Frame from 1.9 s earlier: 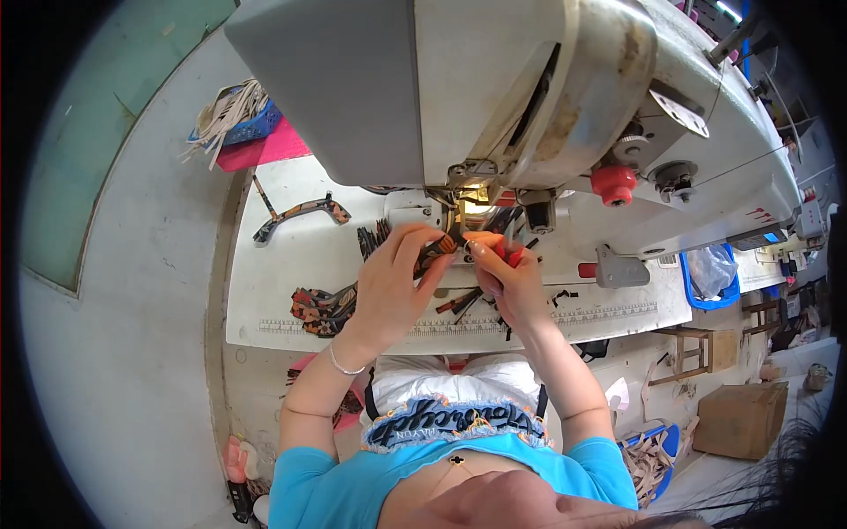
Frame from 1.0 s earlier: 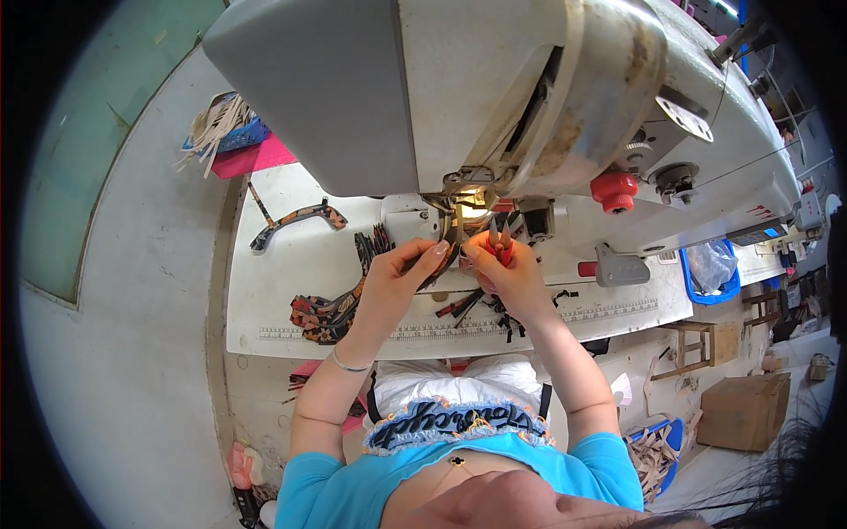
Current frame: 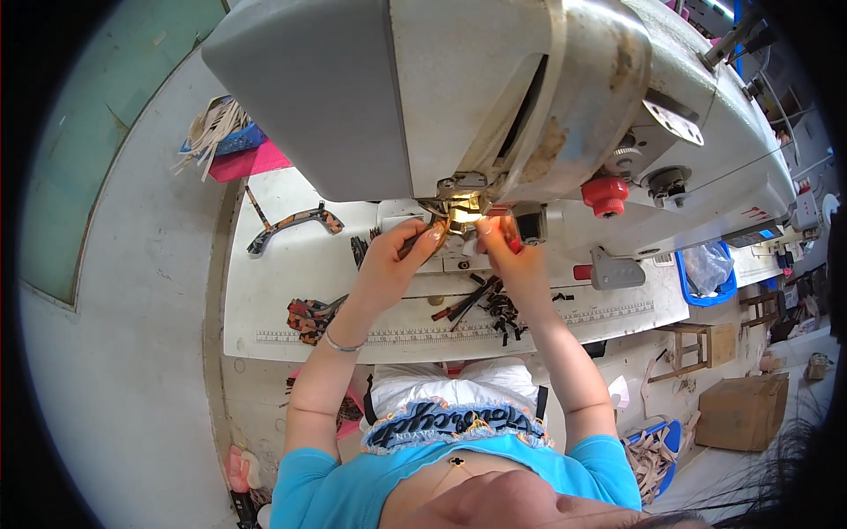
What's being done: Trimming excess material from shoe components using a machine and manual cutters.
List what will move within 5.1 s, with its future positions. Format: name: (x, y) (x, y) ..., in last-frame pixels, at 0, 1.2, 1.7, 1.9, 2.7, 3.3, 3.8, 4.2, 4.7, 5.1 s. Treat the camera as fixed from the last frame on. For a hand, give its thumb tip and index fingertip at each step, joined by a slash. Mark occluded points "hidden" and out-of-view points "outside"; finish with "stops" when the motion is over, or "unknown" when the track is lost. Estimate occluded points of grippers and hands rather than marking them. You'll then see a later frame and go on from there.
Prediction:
red thread snips: (511, 235) (506, 227) (547, 214) (551, 213) (541, 221) (502, 255) (481, 275) (484, 258) (483, 254) (487, 260)
curved patterned shoe upper: (430, 231) (428, 218) (397, 213) (411, 217) (417, 260) (454, 250) (446, 275) (452, 250) (442, 230) (439, 230)
left hand: (433, 234)/(436, 240) (428, 223)/(427, 241) (403, 176)/(398, 166) (414, 215)/(409, 223) (412, 228)/(431, 236) (451, 237)/(452, 261) (444, 230)/(443, 245) (434, 230)/(426, 231) (438, 257)/(431, 265) (430, 243)/(431, 262)
right hand: (479, 232)/(482, 240) (505, 204)/(506, 213) (519, 194)/(513, 207) (526, 193)/(520, 209) (511, 208)/(509, 225) (473, 255)/(478, 258) (451, 270)/(455, 278) (458, 250)/(460, 248) (456, 244)/(450, 245) (458, 253)/(450, 250)

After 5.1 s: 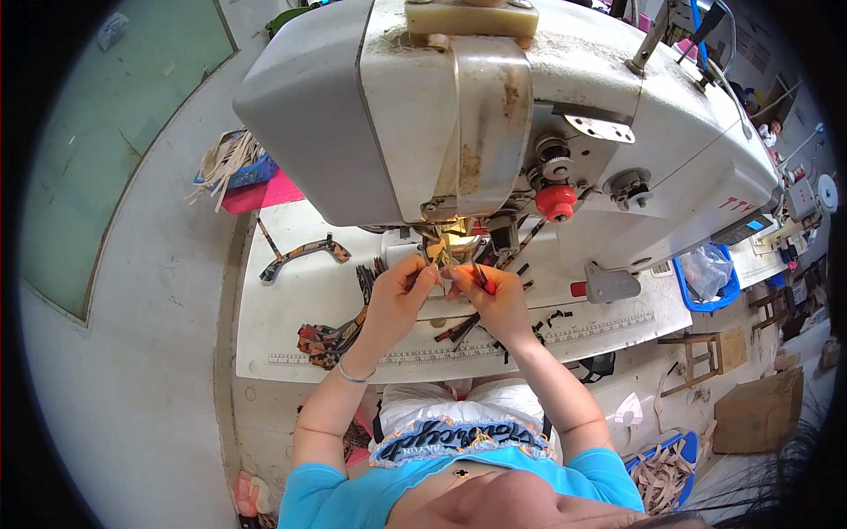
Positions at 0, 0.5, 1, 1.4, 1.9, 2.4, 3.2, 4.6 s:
red thread snips: (483, 280) (488, 288) (484, 294) (464, 309) (479, 270) (503, 271) hidden (491, 282)
curved patterned shoe upper: (437, 254) (419, 231) (294, 250) stops
curved patterned shoe upper: hidden hidden (360, 309) (425, 303) (433, 280) (412, 287) (397, 283) (434, 267)
thin patterned strap: hidden hidden hidden hidden hidden hidden (481, 303) (488, 243)
left hand: (430, 267)/(432, 285) (418, 234)/(422, 250) (367, 308)/(356, 304) (418, 322)/(411, 307) (428, 246)/(430, 256) (411, 234)/(417, 241) (349, 183)/(357, 169) (427, 284)/(420, 266)
right hand: (456, 275)/(448, 273) (461, 283)/(453, 283) (458, 290)/(449, 292) (441, 305)/(440, 299) (450, 260)/(446, 277) (481, 256)/(475, 270) (452, 195)/(452, 184) (471, 290)/(452, 273)

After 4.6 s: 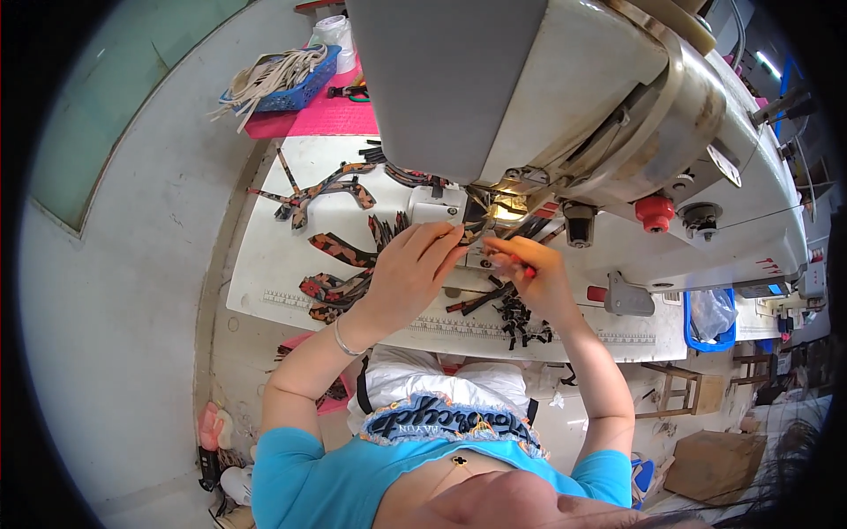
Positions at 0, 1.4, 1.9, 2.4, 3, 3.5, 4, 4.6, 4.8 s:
red thread snips: (521, 266) (510, 250) (548, 227) (584, 227) (585, 241) (585, 253) (541, 295) (524, 318) (534, 318)
curved patterned shoe upper: (463, 235) (461, 236) (466, 227) (469, 253) (483, 248) (460, 253) (475, 249) stops
thin patterned strap: (521, 225) (534, 308) (515, 229) hidden hidden hidden hidden hidden hidden
left hand: (459, 252)/(458, 231) (466, 238)/(459, 243) (476, 224)/(471, 228) (478, 227)/(482, 238) (480, 235)/(482, 249) (447, 246)/(453, 247) (492, 274)/(487, 270) (495, 295)/(491, 290) (495, 300)/(495, 296)
right hand: (499, 268)/(485, 247) (484, 254)/(482, 266) (547, 231)/(552, 238) (554, 215)/(558, 213) (547, 214)/(557, 218) (569, 233)/(556, 237) (523, 287)/(525, 288) (507, 312)/(511, 302) (504, 313)/(504, 289)

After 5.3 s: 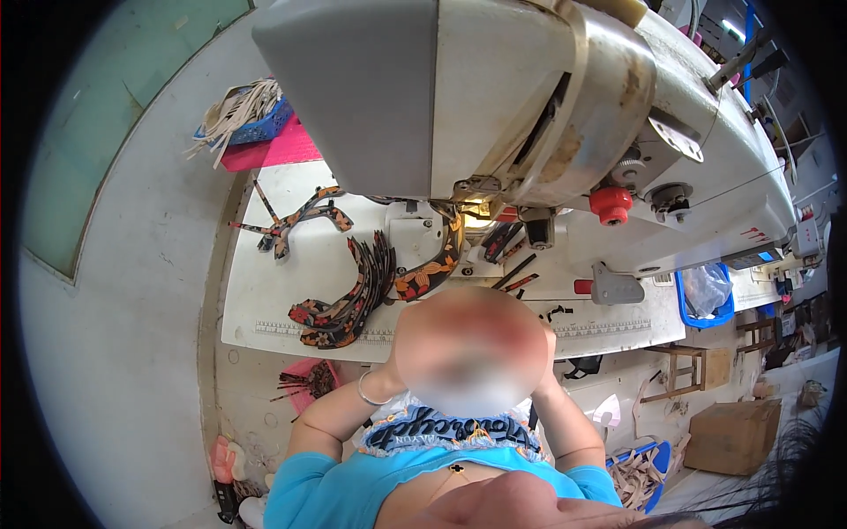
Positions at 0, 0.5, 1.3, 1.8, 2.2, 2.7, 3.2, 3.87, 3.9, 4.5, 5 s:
red thread snips: (521, 310) (523, 299) (511, 256) (508, 258) (510, 257) (554, 232) (563, 223) (517, 229) (516, 230) (546, 226) (562, 221)
curved patterned shoe upper: (441, 262) (441, 262) (451, 249) (447, 263) (449, 261) (432, 237) (436, 230) (445, 239) (444, 239) (424, 205) (425, 224)
small black loop: (480, 309) (472, 312) (465, 256) (461, 258) (463, 258) hidden hidden hidden hidden hidden hidden
left hand: (480, 324)/(478, 319) (459, 307)/(454, 304) (435, 260)/(436, 255) (446, 256)/(449, 268) (448, 257)/(445, 263) (444, 232)/(446, 242) (447, 225)/(441, 240) (437, 243)/(431, 250) (438, 241)/(432, 248) (421, 189)/(419, 192) (442, 225)/(441, 229)
right hand: (477, 339)/(479, 309) (482, 310)/(474, 309) (475, 258)/(469, 258) (475, 259)/(472, 268) (475, 258)/(475, 268) (527, 209)/(525, 218) (536, 205)/(535, 214) (520, 208)/(521, 223) (520, 209)/(520, 223) (521, 207)/(519, 220) (540, 198)/(532, 217)

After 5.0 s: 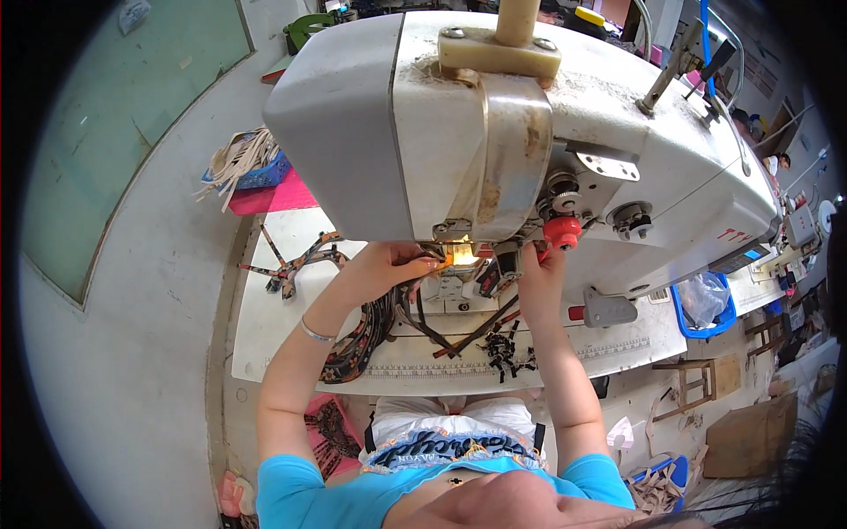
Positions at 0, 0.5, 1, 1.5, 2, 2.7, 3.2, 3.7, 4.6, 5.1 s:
red thread snips: (543, 253) (541, 252) (534, 258) (492, 306) (488, 295) (475, 316) (489, 291) (479, 298) (489, 312) (480, 318)
curved patterned shoe upper: (417, 264) (409, 276) (409, 292) (447, 286) (455, 301) (445, 309) (452, 287) (440, 270) (393, 245) (379, 241)
left hand: (433, 265)/(433, 268) (426, 253)/(426, 259) (425, 257)/(430, 272) (447, 297)/(458, 302) (448, 271)/(444, 296) (442, 268)/(442, 284) (433, 276)/(422, 279) (436, 290)/(434, 300) (395, 267)/(394, 275) (366, 320)/(357, 311)
right hand: (520, 233)/(515, 251) (516, 233)/(514, 255) (511, 242)/(510, 257) (466, 309)/(473, 312) (461, 293)/(462, 302) (448, 311)/(456, 315) (463, 286)/(463, 284) (455, 290)/(449, 291) (463, 305)/(454, 306) (454, 312)/(446, 314)

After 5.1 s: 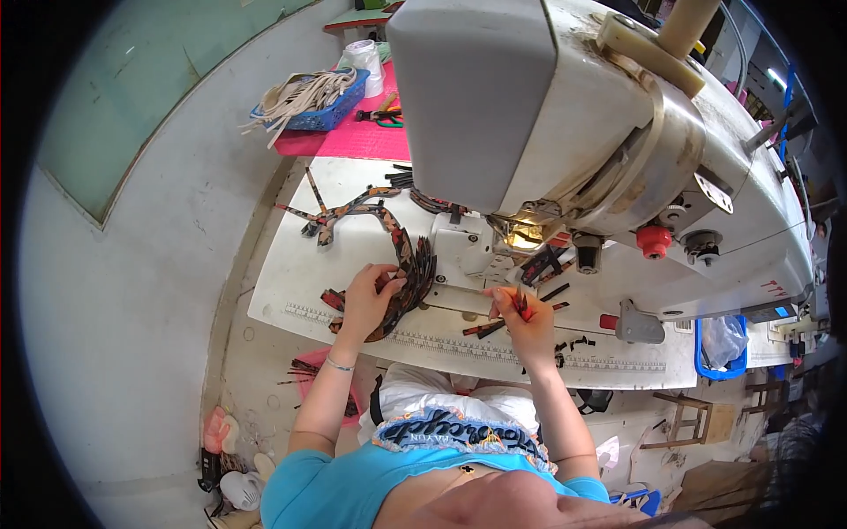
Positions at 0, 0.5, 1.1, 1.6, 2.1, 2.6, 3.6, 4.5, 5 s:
red thread snips: (521, 305) (525, 306) (522, 304) (520, 283) (521, 279) hidden hidden hidden hidden
curved patterned shoe upper: (430, 202) (430, 202) hidden hidden hidden hidden (331, 218) (349, 207) (349, 207)
curved patterned shoe upper: (400, 245) (479, 297) (476, 298) (463, 278) (460, 271) (450, 269) (450, 269) (470, 261) (474, 264)
thin patterned strap: hidden hidden hidden hidden hidden (528, 310) (525, 302) (530, 261) (525, 316)
left hand: (402, 283)/(395, 272) (474, 311)/(469, 298) (487, 259)/(487, 271) (486, 238)/(486, 249) (481, 229)/(481, 241) (432, 149)/(452, 144) (317, 221)/(312, 226) (478, 269)/(478, 243) (476, 265)/(481, 253)
right hand: (498, 293)/(488, 294) (499, 296)/(495, 299) (500, 284)/(494, 302) (497, 266)/(486, 294) (498, 263)/(489, 290) (547, 215)/(535, 224) (496, 334)/(492, 323) (522, 307)/(503, 279) (494, 268)/(486, 271)

